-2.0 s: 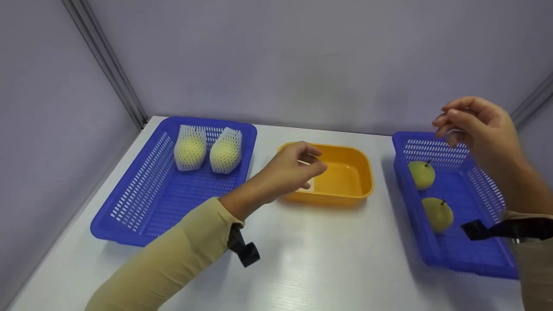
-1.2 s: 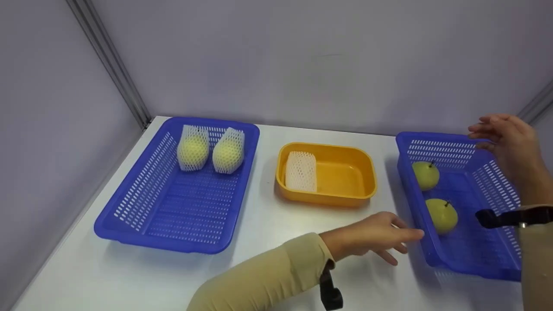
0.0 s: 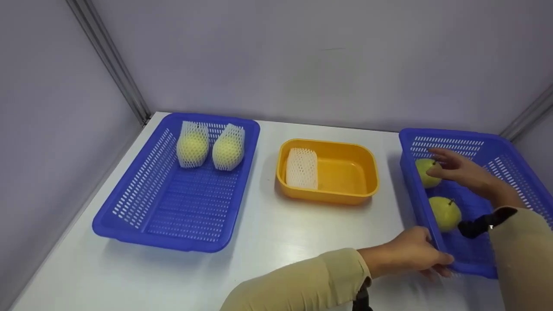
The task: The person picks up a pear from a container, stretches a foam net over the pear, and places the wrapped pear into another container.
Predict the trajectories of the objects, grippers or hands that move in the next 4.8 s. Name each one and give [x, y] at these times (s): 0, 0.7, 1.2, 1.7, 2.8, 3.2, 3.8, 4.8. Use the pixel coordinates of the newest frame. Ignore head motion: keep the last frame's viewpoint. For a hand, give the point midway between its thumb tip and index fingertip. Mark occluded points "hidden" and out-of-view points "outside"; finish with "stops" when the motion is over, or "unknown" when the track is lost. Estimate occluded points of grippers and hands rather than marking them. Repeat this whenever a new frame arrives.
yellow pear: [427, 173] [428, 171] [433, 170] [445, 159] [463, 162] [420, 186] [363, 212] [330, 241]
left hand: [447, 259] [447, 257] [448, 260] [446, 257] [383, 218] [350, 188] [361, 207] [330, 236]
right hand: [427, 160] [417, 168] [422, 167] [436, 152] [453, 157] [410, 178] [358, 199] [335, 231]

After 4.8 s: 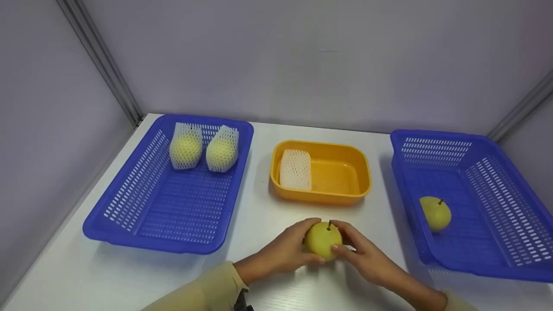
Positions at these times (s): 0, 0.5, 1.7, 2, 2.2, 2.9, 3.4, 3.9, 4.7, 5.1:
white foam net sleeve: [296, 169] [296, 169] [296, 169] [296, 169] [296, 169] [296, 169] [296, 169] [296, 169] [304, 167] [303, 161]
left hand: [323, 236] [322, 230] [322, 232] [322, 231] [323, 231] [309, 224] [306, 177] [298, 147] [296, 160] [295, 150]
right hand: [329, 231] [329, 225] [362, 196] stops

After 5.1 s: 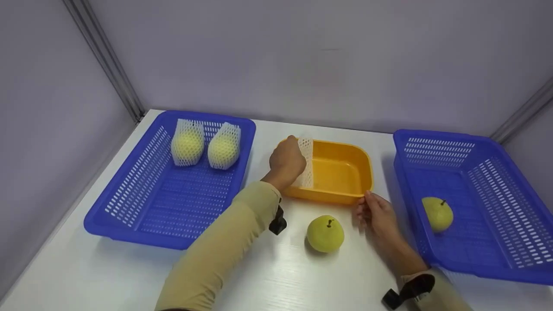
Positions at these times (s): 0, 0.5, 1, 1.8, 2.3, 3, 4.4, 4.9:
white foam net sleeve: [306, 160] [307, 145] [308, 154] [329, 207] [349, 246] [351, 259] [329, 226] [331, 225]
left hand: [297, 149] [299, 139] [301, 152] [328, 217] [323, 244] [327, 222] [310, 215] [325, 223]
right hand: [363, 196] [363, 195] [367, 200] [337, 229] [336, 222] [332, 233] [344, 226] [337, 225]

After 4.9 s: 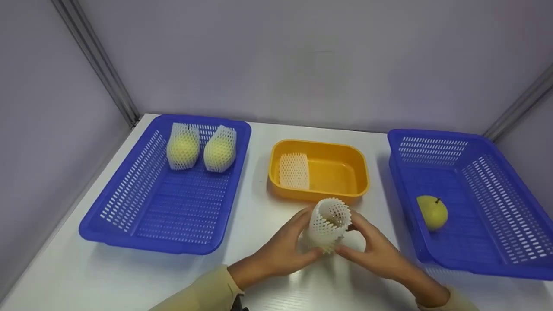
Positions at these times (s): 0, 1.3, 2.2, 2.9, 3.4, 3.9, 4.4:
yellow pear: [324, 236] [323, 234] [328, 222] [328, 209] [327, 200] stops
white foam net sleeve: [327, 225] [324, 231] [328, 218] [330, 208] [330, 199] stops
left hand: [322, 223] [320, 226] [324, 215] [323, 204] [311, 192] [319, 201] [315, 196]
right hand: [334, 225] [326, 227] [332, 213] [336, 203] [347, 198] stops

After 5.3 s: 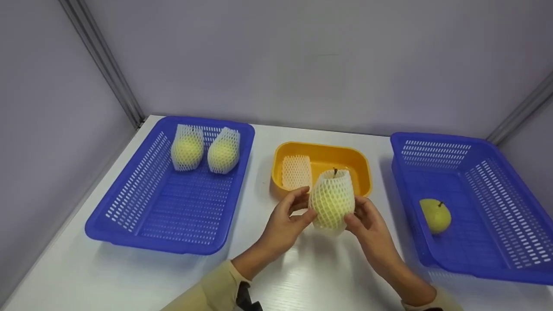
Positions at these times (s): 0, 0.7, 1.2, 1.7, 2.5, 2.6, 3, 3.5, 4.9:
yellow pear: [332, 202] [330, 202] [332, 203] [332, 202] [331, 203] [331, 203] [332, 206] [333, 216] hidden
white foam net sleeve: [332, 201] [330, 199] [332, 201] [332, 199] [331, 200] [331, 200] [332, 204] [331, 215] hidden
left hand: [315, 197] [311, 196] [320, 199] [315, 196] [316, 196] [318, 197] [323, 202] [324, 213] unknown
right hand: [345, 201] [348, 200] [346, 202] [346, 200] [349, 199] [348, 199] [340, 204] [340, 214] unknown

